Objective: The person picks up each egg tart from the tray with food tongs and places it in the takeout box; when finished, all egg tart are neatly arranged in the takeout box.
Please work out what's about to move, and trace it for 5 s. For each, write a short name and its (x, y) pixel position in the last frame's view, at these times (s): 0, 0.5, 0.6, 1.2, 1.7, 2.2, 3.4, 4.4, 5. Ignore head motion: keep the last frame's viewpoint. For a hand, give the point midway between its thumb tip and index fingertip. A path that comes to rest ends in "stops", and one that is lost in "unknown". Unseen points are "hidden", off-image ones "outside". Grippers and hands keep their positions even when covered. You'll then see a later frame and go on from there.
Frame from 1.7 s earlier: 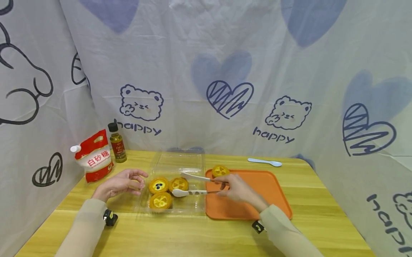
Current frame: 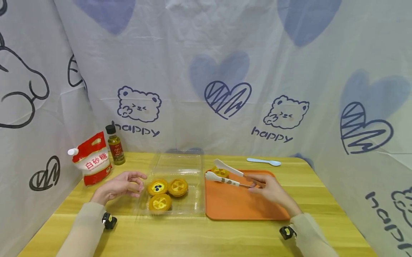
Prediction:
white-tipped metal food tongs: (237, 178) (243, 178) (243, 178) (242, 178) (241, 177) (242, 178) (229, 178) (218, 186) (212, 191)
egg tart with yellow fruit topping: (220, 173) (220, 173) (220, 173) (220, 173) (220, 172) (219, 171) (202, 173) (189, 189) (187, 200)
right hand: (243, 179) (248, 179) (248, 178) (247, 178) (245, 178) (247, 178) (237, 178) (225, 183) (220, 186)

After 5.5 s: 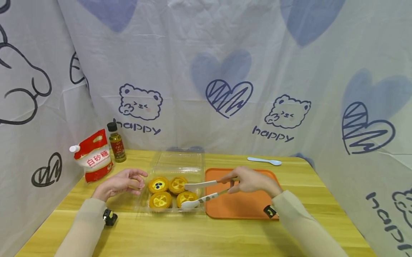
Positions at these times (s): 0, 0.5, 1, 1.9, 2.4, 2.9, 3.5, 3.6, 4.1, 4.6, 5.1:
white-tipped metal food tongs: (212, 190) (214, 189) (214, 189) (224, 182) (232, 181) (244, 180) (262, 177) (266, 176) (278, 178) (287, 182) (296, 187)
right hand: (221, 185) (223, 183) (222, 184) (232, 181) (239, 182) (250, 182) (267, 181) (270, 181) (279, 184) (289, 188) (296, 190)

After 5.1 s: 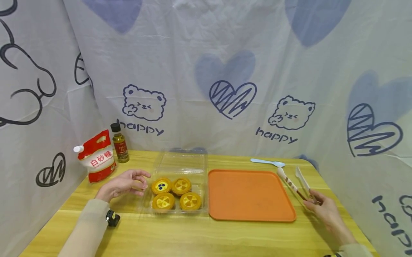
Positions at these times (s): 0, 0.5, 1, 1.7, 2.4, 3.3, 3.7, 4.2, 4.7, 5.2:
right hand: (300, 192) (301, 196) (301, 199) (300, 200) (300, 193) (251, 186) (233, 185) (215, 177) (207, 169) (205, 166)

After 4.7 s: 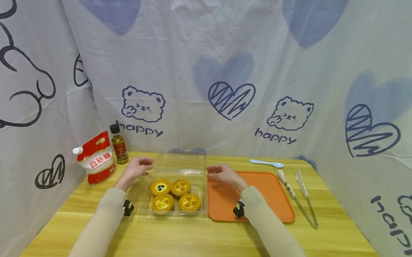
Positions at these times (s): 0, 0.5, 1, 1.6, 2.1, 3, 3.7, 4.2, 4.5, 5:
left hand: (155, 161) (156, 162) (156, 161) (153, 158) (152, 158) (152, 161) (148, 163) (151, 166) (150, 170) (148, 179)
right hand: (207, 170) (205, 167) (205, 164) (206, 157) (205, 158) (204, 162) (205, 163) (205, 168) (204, 174) (204, 182)

